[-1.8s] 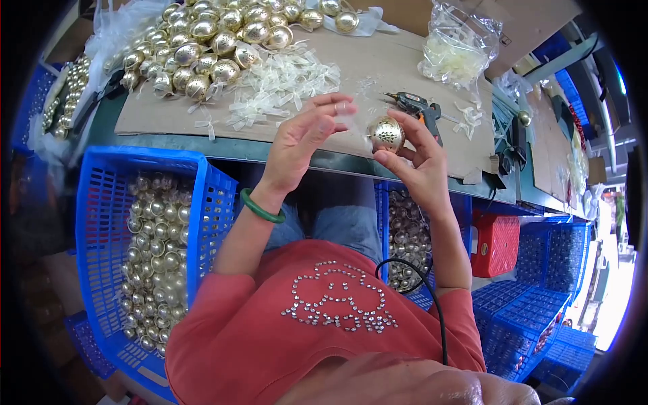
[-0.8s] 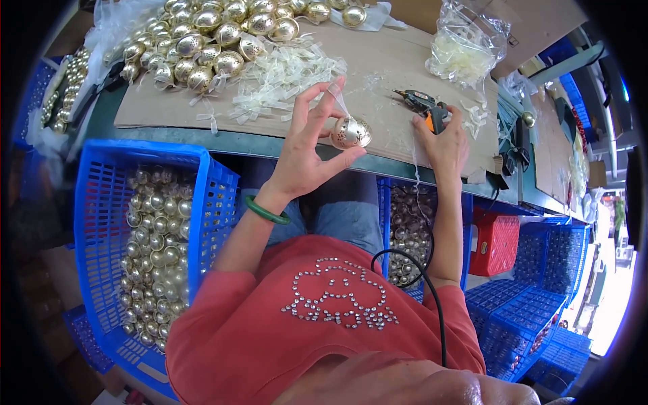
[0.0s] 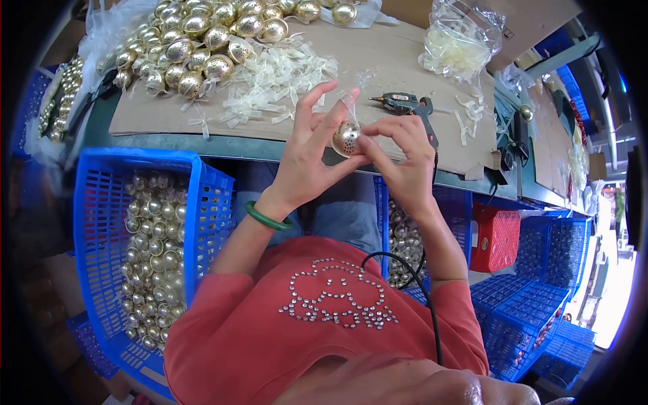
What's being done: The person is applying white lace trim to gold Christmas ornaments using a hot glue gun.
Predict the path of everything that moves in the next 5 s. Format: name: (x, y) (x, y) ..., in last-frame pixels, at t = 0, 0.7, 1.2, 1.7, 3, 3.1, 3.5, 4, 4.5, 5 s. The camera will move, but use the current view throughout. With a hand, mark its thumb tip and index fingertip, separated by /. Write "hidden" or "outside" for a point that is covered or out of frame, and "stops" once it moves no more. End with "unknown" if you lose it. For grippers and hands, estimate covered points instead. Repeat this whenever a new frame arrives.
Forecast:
gold ball ornament: (349, 140) (344, 136) (343, 131) (340, 131) (307, 155) (298, 153) (293, 150) (286, 146) (303, 138) (305, 142)
white ribbon bow: hidden hidden hidden hidden hidden hidden hidden (314, 91) (313, 123) (315, 124)
left hand: (362, 158)/(353, 91) (356, 155)/(336, 81) (357, 153)/(325, 72) (355, 151)/(322, 72) (326, 176)/(277, 100) (320, 173)/(268, 99) unknown
right hand: (366, 142)/(374, 126) (409, 125)/(430, 108) (403, 149)/(429, 117) (408, 149)/(430, 119) (365, 111)/(355, 112) (359, 127)/(349, 130) (327, 94)/(322, 87) (303, 77)/(306, 73) (339, 131)/(323, 117) (341, 148)/(319, 130)

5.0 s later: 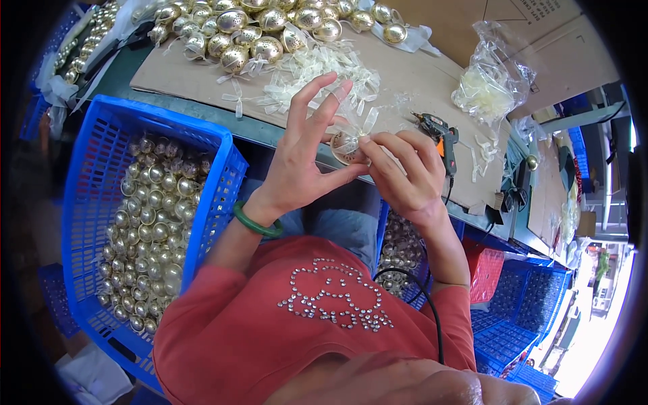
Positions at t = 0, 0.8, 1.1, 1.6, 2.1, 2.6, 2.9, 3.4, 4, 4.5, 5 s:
gold ball ornament: (349, 147) (469, 248) hidden hidden hidden hidden hidden hidden hidden hidden hidden
gold ball ornament: hidden hidden hidden (320, 29) (409, 97) (419, 119) (416, 126) (385, 137) (374, 133) (370, 136) (365, 141)
white ribbon bow: (359, 133) (473, 242) hidden hidden hidden hidden hidden hidden hidden hidden hidden
left hand: (365, 169)/(350, 83) (360, 72)/(359, 43) (309, 23)/(317, 8) (315, 36)/(321, 19) (395, 103)/(412, 71) (389, 132)/(385, 127) (378, 127)/(392, 117) (384, 158)/(400, 90) (380, 152)/(372, 72) unknown
right hand: (375, 161)/(365, 139) (463, 249)/(478, 227) (458, 250)/(468, 243) (454, 172)/(456, 167) (419, 121)/(426, 81) (409, 137)/(431, 96) (411, 136)/(419, 109) (425, 141)/(433, 130) (436, 145)/(455, 141) (431, 155)/(452, 139) (432, 143)/(450, 133)

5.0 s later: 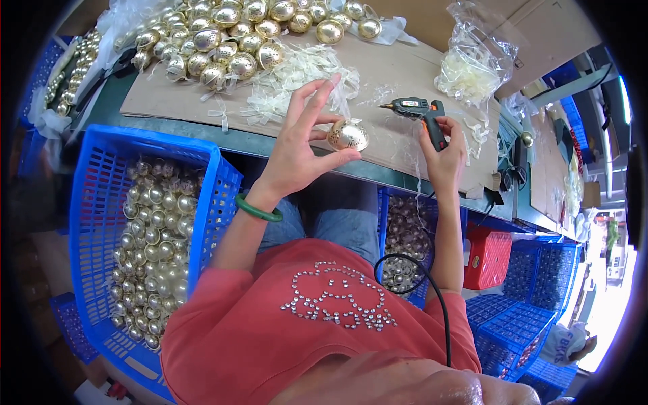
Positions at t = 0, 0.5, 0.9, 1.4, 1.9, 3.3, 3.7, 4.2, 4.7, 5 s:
gold ball ornament: (347, 138) (325, 150) (322, 163) (322, 165) (335, 164) (355, 162) (387, 170) (401, 176) hidden hidden
gold ball ornament: (330, 31) (330, 31) (330, 31) (330, 31) (330, 31) (330, 31) (330, 31) (330, 31) (332, 29) (387, 74)
white ribbon bow: hidden hidden hidden (325, 110) (339, 155) (362, 158) (399, 166) (414, 176) hidden hidden
left hand: (359, 157)/(339, 78) (336, 170)/(303, 91) (334, 186)/(302, 104) (331, 187)/(300, 105) (344, 187)/(321, 98) (366, 188)/(362, 109) (388, 196)/(406, 129) (394, 192)/(406, 134) (333, 38)/(326, 17) (394, 71)/(396, 55)
right hand: (420, 132)/(437, 120) (369, 94)/(374, 89) (371, 107)/(368, 104) (334, 118)/(334, 108) (360, 154)/(354, 143) (374, 170)/(382, 130) (395, 174)/(388, 134) (403, 193)/(409, 144) (441, 261)/(452, 252) (474, 184)/(488, 161)

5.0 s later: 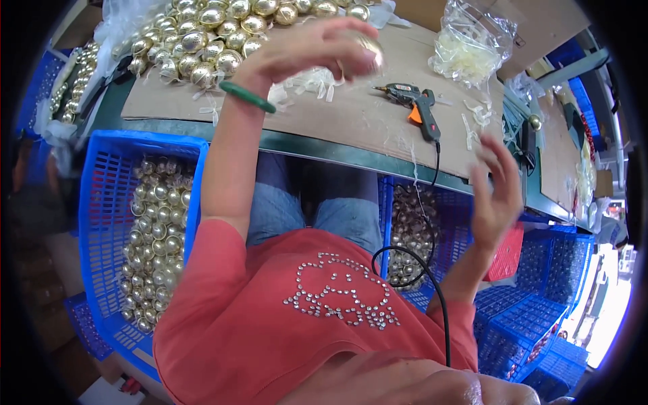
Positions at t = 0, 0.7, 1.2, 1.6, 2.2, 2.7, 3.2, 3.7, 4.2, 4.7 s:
gold ball ornament: (361, 55) (395, 128) (399, 130) (518, 105) (516, 108) stops
gold ball ornament: (357, 13) (357, 13) (357, 13) (357, 13) (357, 13) (353, 15) (374, 28) (356, 81) (358, 102) (354, 121)
left hand: (370, 51)/(376, 35) (340, 117)/(352, 104) (342, 129)/(351, 117) (334, 123)/(343, 112) (341, 127)/(350, 113) (331, 121)/(341, 106) (327, 120)/(335, 101) (329, 106)/(328, 96) (296, 116)/(304, 110) (328, 162)/(343, 130)
right hand: (471, 167)/(485, 141) (399, 145)/(403, 105) (402, 147)/(407, 110) (509, 105)/(524, 98) (504, 97)/(510, 74) (354, 23)/outside (390, 24)/(372, 27) (360, 76)/(358, 60) (370, 76)/(351, 98) (358, 82)/(348, 129)

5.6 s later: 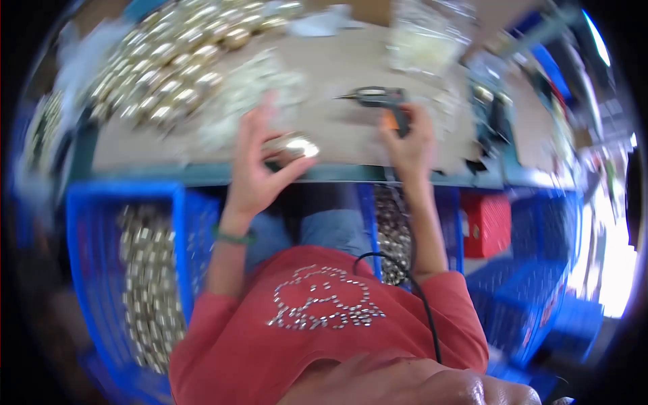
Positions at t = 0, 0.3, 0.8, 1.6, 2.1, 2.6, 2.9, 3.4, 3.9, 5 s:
hot glue gun: (387, 101) (375, 107) (366, 102) (360, 107) (362, 106) (389, 102) stops
gold ball ornament: (292, 153) (292, 150) (289, 142) (295, 144) (290, 149) (276, 169) (269, 170) (266, 173) (272, 180) (459, 226)
white ribbon bow: hidden hidden hidden hidden hidden hidden (293, 104) (277, 153) (287, 162) (453, 217)
left hand: (308, 164)/(271, 95) (298, 158)/(259, 96) (293, 151)/(252, 91) (312, 156)/(266, 82) (313, 161)/(267, 88) (301, 178)/(252, 110) (296, 179)/(246, 112) (302, 182)/(258, 103) (307, 186)/(272, 107) (214, 79)/(203, 63)
right hand: (383, 120)/(401, 108) (373, 126)/(395, 109) (365, 128)/(388, 105) (367, 136)/(383, 112) (374, 131)/(387, 112) (329, 100)/(332, 87) (290, 99)/(290, 90) (305, 149)/(296, 142) (321, 170)/(297, 160) (457, 224)/(469, 199)

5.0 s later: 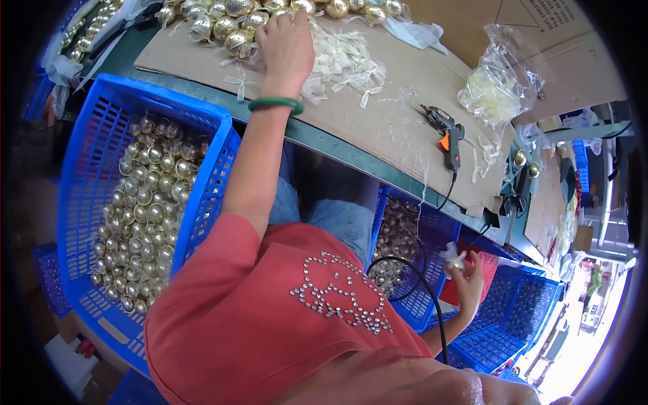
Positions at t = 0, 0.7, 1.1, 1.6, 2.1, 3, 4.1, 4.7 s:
gold ball ornament: hidden (373, 51) (394, 62) (396, 92) (338, 106) (359, 139) (353, 110) (373, 123)
white ribbon bow: hidden hidden (360, 158) (360, 158) (361, 170) (373, 104) hidden hidden
left hand: (311, 33)/(309, 14) (379, 62)/(376, 30) (370, 74)/(373, 48) (354, 78)/(365, 64) (335, 123)/(320, 44) (360, 153)/(355, 73) (356, 126)/(346, 48) (379, 143)/(380, 62)
right hand: (454, 264)/(472, 247) (391, 102)/(406, 60) (396, 76)/(401, 42) (415, 94)/(398, 77) (360, 165)/(358, 147) (380, 109)/(379, 99) (442, 143)/(462, 137) (438, 159)/(467, 138)

